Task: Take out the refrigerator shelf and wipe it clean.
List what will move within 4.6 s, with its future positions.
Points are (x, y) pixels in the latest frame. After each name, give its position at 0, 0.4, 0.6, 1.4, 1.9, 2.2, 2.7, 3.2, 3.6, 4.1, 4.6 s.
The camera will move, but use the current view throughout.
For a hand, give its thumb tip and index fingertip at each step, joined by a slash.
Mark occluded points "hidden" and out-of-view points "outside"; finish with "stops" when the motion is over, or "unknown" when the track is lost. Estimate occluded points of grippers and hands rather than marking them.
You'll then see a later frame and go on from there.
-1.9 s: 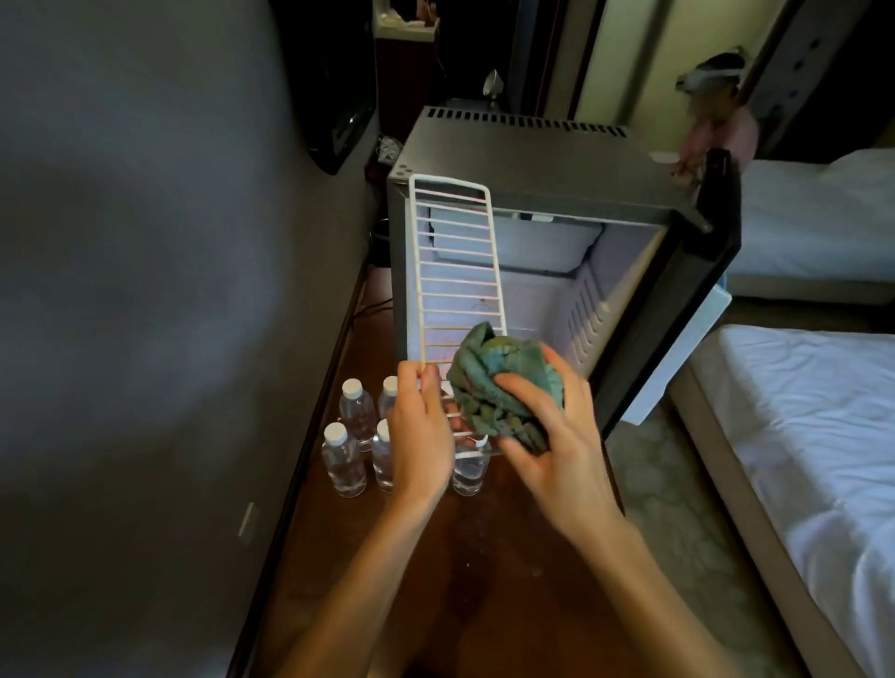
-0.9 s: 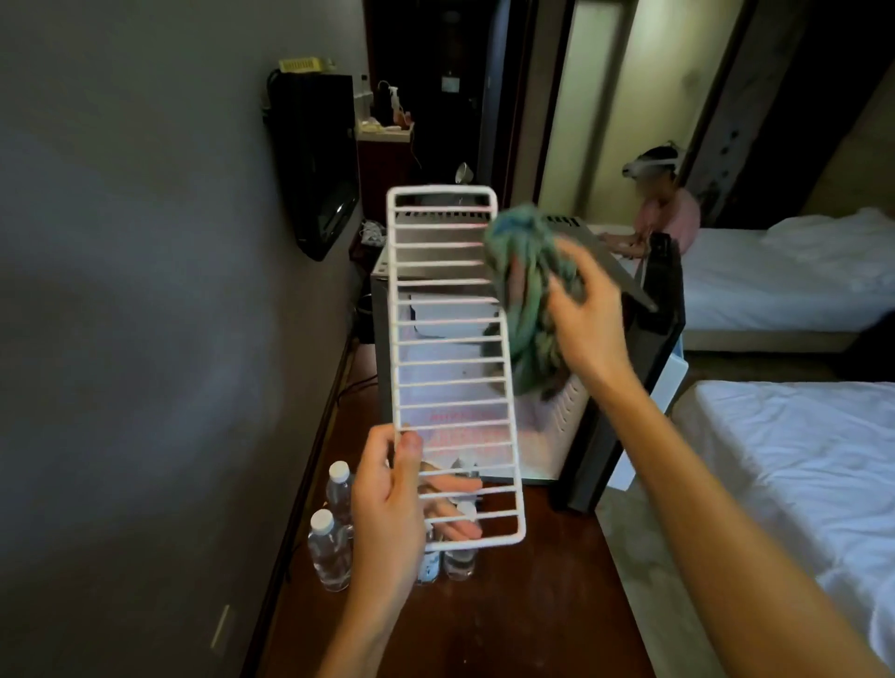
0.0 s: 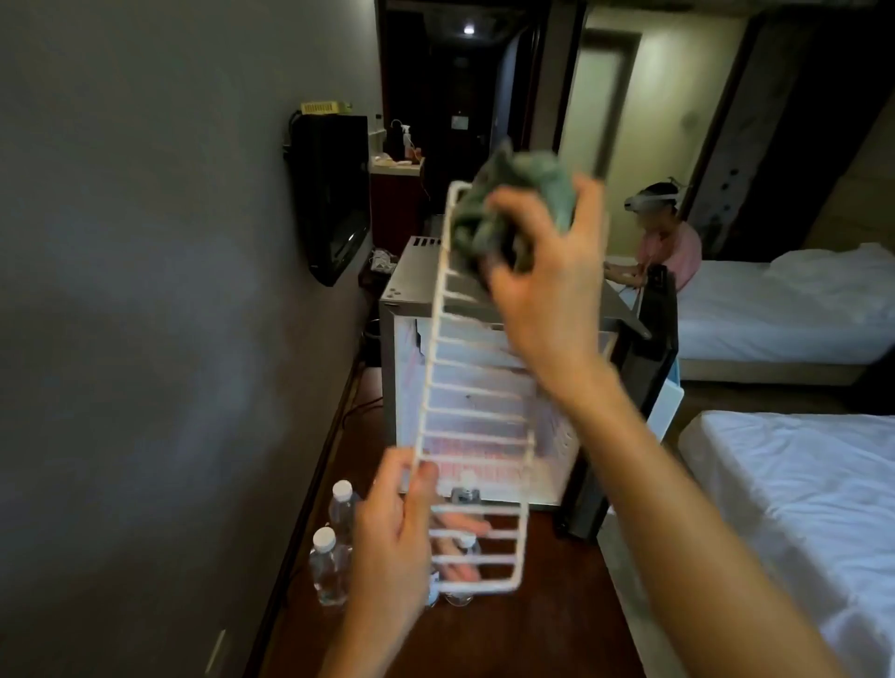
white wire shelf: (482, 391) (507, 427) (502, 430) (481, 417) (514, 426) (500, 379) (491, 372) (459, 326) (430, 287) (409, 264) (394, 281)
green cloth: (510, 212) (486, 208) (473, 287) (488, 271) (516, 290) (535, 229) (504, 255) (517, 237) (464, 270) (425, 259) (377, 220)
left hand: (432, 466)/(448, 468) (453, 483)/(469, 484) (450, 471)/(468, 478) (430, 466)/(450, 472) (470, 458)/(485, 463) (451, 400)/(462, 412) (456, 406)/(463, 415) (415, 378)/(426, 383) (394, 334)/(408, 345) (361, 316)/(376, 327) (343, 334)/(358, 348)
right hand: (486, 244)/(494, 201) (469, 242)/(477, 200) (456, 323)/(461, 289) (480, 282)/(491, 251) (510, 296)/(533, 259) (531, 215)/(548, 183) (520, 222)/(539, 190) (509, 216)/(528, 176) (463, 243)/(466, 213) (428, 240)/(428, 211) (379, 254)/(378, 198)

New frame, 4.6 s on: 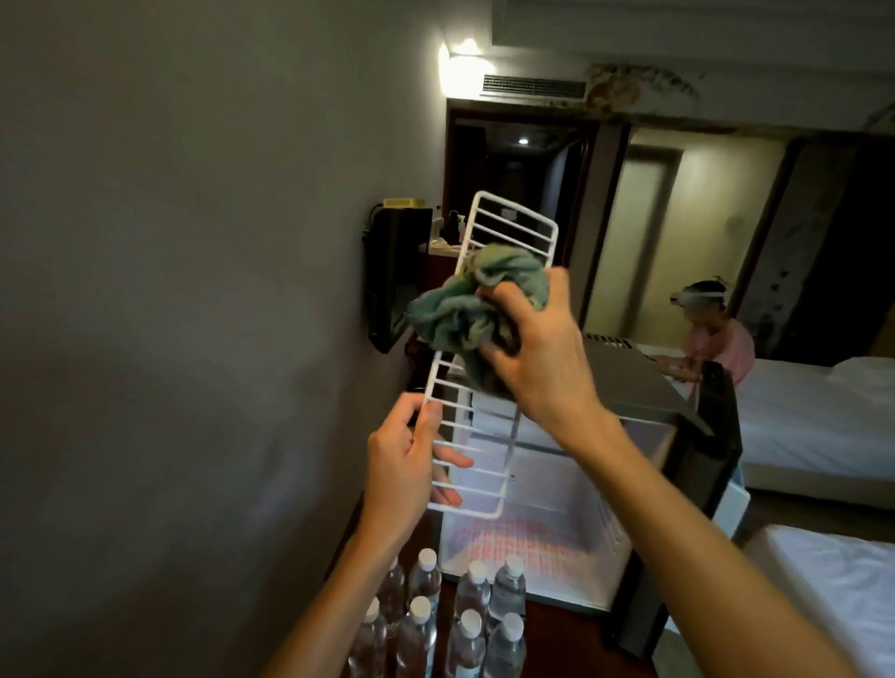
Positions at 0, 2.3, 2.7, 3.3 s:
white wire shelf: (487, 361) hidden (507, 401) (496, 381)
green cloth: (478, 310) hidden (506, 368) (486, 396)

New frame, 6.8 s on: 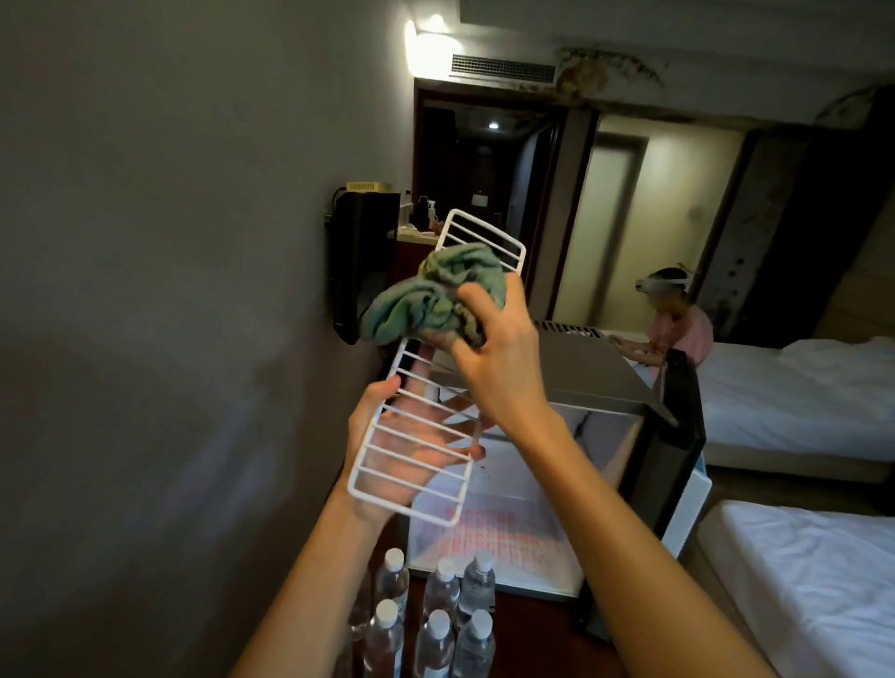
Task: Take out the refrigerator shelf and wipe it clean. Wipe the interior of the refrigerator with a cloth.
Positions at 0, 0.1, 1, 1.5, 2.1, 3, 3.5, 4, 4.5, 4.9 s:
white wire shelf: (439, 370) (453, 397) (586, 650) outside outside outside (531, 672) stops
green cloth: (436, 298) (450, 334) (566, 633) outside outside outside outside (514, 530) (515, 513) (517, 504)

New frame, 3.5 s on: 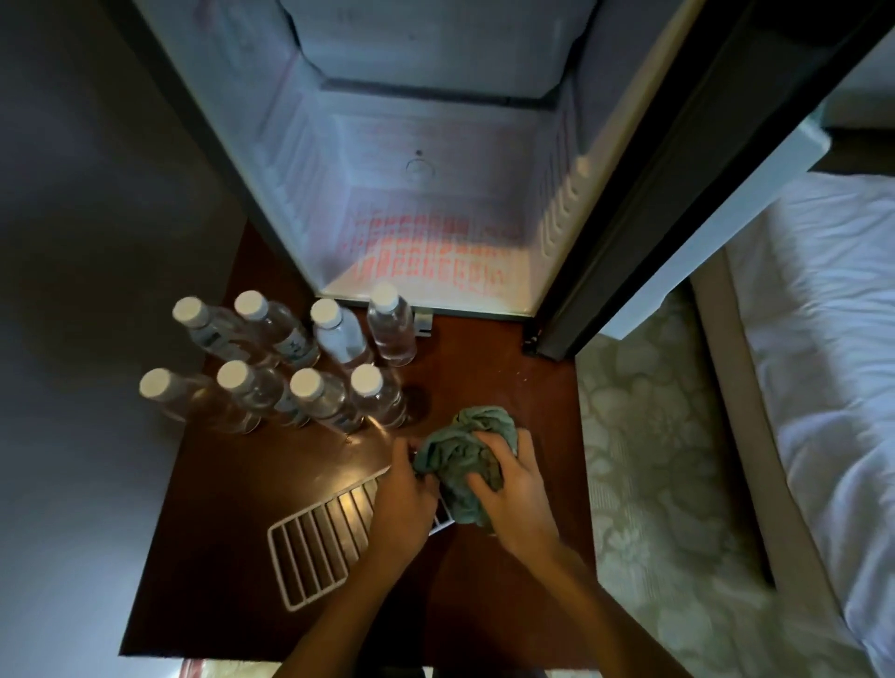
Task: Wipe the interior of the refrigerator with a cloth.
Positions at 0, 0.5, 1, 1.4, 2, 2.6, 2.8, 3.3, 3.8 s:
green cloth: (466, 454) (449, 247) (463, 220) (473, 206) (467, 236) (472, 208) (466, 216) (479, 225) (469, 228)
left hand: (433, 471)/(434, 442) (451, 444)/(462, 439) (473, 365)/(478, 344) (477, 346)/(458, 291) (456, 352)/(448, 295) (462, 339)/(449, 292) (466, 341)/(448, 292) (462, 347)/(448, 293) (462, 348)/(449, 294)
right hand: (471, 472)/(473, 434) (456, 261)/(460, 229) (468, 214)/(464, 183) (495, 210)/(486, 181) (467, 245)/(478, 235) (474, 218)/(487, 190) (468, 221)/(472, 211) (474, 210)/(489, 161) (481, 221)/(483, 182)

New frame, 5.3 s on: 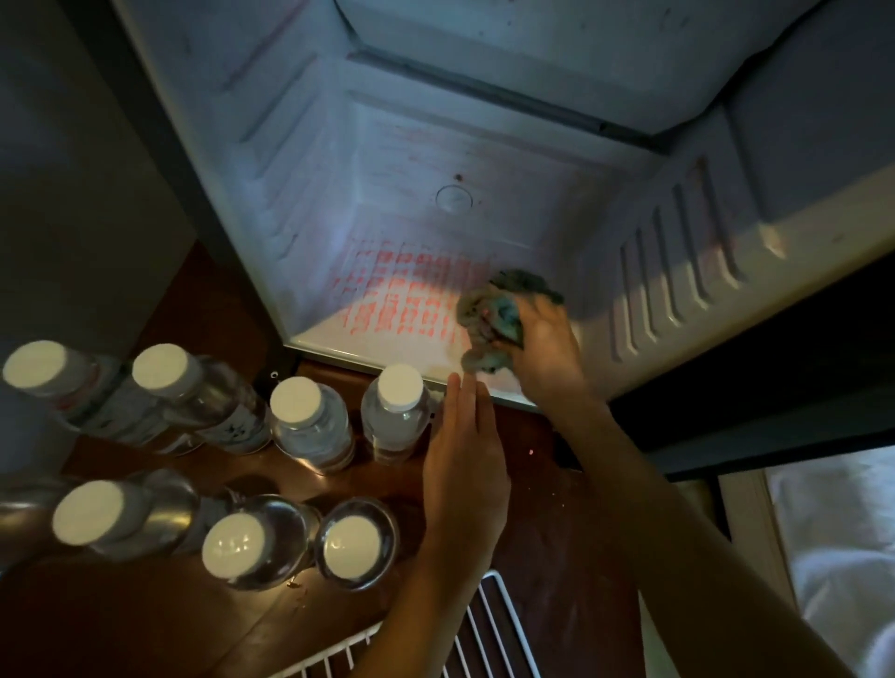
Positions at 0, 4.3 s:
green cloth: (496, 317) (459, 302)
left hand: (486, 450)/(475, 377) (504, 481)/(481, 411)
right hand: (501, 346)/(509, 289) (451, 324)/(467, 286)

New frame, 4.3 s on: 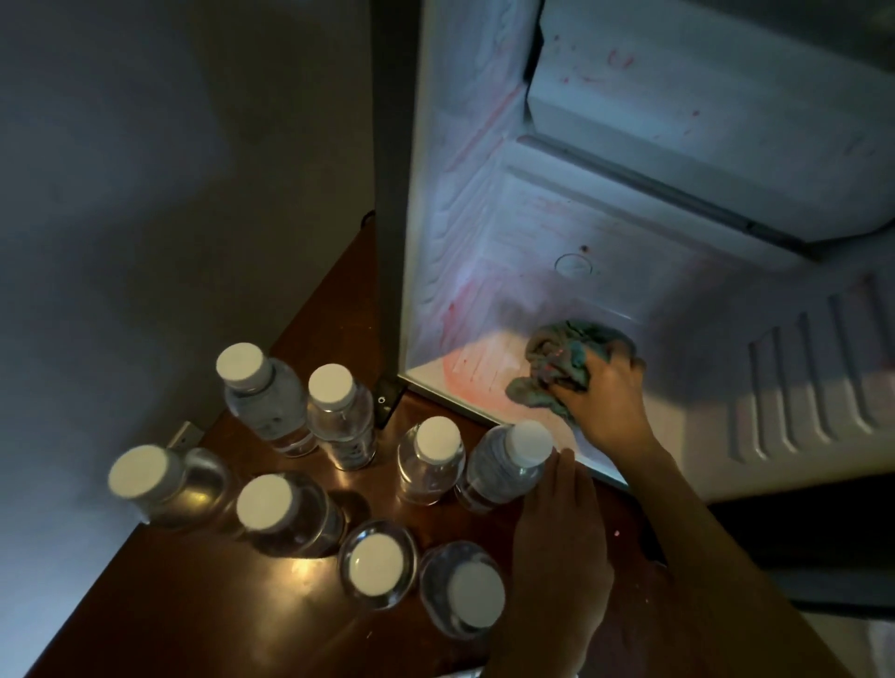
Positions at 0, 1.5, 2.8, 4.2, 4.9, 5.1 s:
green cloth: (562, 363) (581, 418) stops
clear water bottle with white cap: (464, 590) (461, 634) outside outside stops
clear water bottle with white cap: (503, 466) (534, 528) outside (142, 658) stops
labelled water bottle with white cap: (376, 563) (376, 563) (376, 563) outside outside outside
clear water bottle with white cap: (429, 460) (429, 460) (429, 460) outside outside outside
left hand: (592, 559)/(576, 479) outside/(502, 607) outside/(28, 619) outside outside outside
right hand: (552, 384)/(573, 350) (544, 535)/(564, 489) outside/(134, 656) outside outside outside

